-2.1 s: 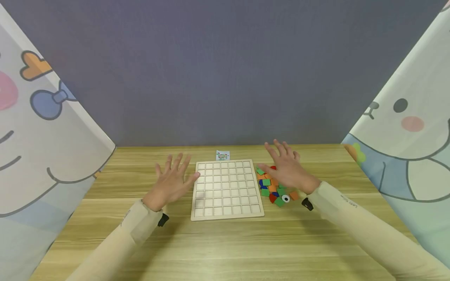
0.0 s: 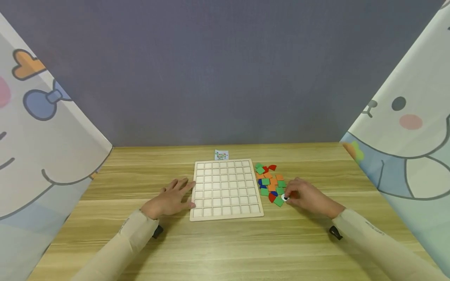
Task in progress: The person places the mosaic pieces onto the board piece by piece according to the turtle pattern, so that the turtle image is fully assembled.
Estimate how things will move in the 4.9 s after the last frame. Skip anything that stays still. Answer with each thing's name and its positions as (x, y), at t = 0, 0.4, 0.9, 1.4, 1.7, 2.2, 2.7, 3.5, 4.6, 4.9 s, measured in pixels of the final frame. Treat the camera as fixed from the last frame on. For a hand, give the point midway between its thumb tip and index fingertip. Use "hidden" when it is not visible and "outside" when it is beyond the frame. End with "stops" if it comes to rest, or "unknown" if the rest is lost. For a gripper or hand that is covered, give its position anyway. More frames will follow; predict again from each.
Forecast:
white eye tile with black dot: (285, 197) (284, 194) (261, 181) (229, 172) (216, 172) (203, 170) stops
right hand: (288, 204) (287, 201) (265, 190) (228, 178) (214, 176) (199, 175) (198, 176) (197, 175) (219, 168) (241, 166)

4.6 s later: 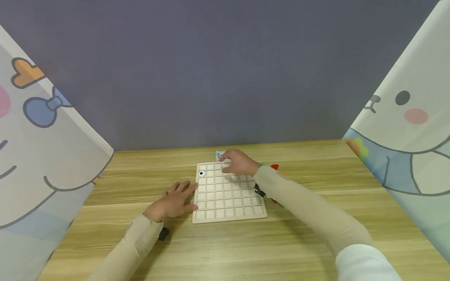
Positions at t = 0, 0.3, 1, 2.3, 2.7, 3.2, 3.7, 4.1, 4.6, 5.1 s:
red quarter-circle tile: (275, 167) (275, 167) (275, 167) (269, 161) (252, 161) (229, 163) (217, 170) (211, 173) stops
right hand: (219, 169) (242, 166) (271, 171) (269, 165) (251, 165) (227, 167) (214, 177) (208, 178) stops

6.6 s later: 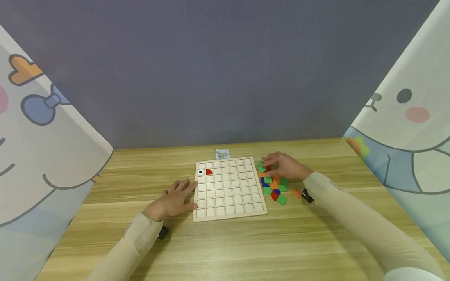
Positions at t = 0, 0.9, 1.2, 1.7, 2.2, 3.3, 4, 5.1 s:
green square tile: (262, 169) (262, 169) (262, 170) (246, 167) (222, 173) (200, 180) stops
right hand: (265, 172) (264, 173) (263, 173) (247, 172) (221, 178) (198, 185) (200, 180) (258, 171)

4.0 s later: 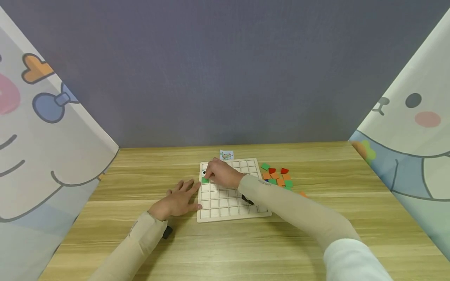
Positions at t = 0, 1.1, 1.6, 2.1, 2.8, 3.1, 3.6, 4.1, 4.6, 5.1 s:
green square tile: (273, 181) (273, 181) (273, 181) (272, 182) (264, 183) (245, 181) (222, 181) (213, 180) stops
right hand: (205, 181) (263, 172) (277, 184) (273, 189) (265, 187) (246, 186) (221, 185) (213, 185) (212, 185) (216, 185)

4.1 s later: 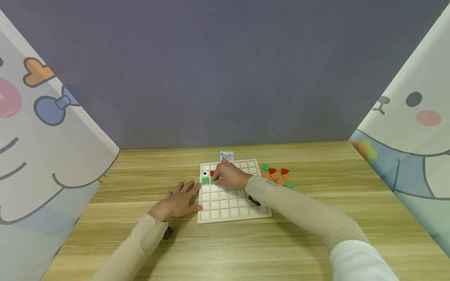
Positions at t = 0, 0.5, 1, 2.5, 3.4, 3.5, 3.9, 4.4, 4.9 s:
green square tile: (266, 167) (266, 167) (266, 167) (266, 167) (248, 170) (241, 174) (221, 188) (213, 189) (212, 188)
right hand: (213, 186) (212, 186) (216, 186) (265, 171) (249, 175) (241, 179) (220, 191) (212, 194) (212, 194)

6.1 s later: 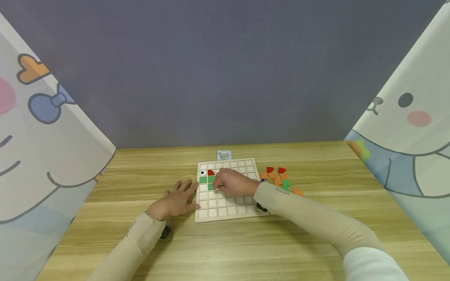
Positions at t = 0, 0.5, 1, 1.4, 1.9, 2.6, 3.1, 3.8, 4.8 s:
red quarter-circle tile: (282, 170) (282, 170) (282, 170) (282, 170) (283, 170) (285, 171) (286, 169) (250, 175) (211, 194)
right hand: (215, 192) (241, 176) (265, 174) (269, 175) (277, 172) (287, 173) (287, 173) (250, 180) (209, 201)

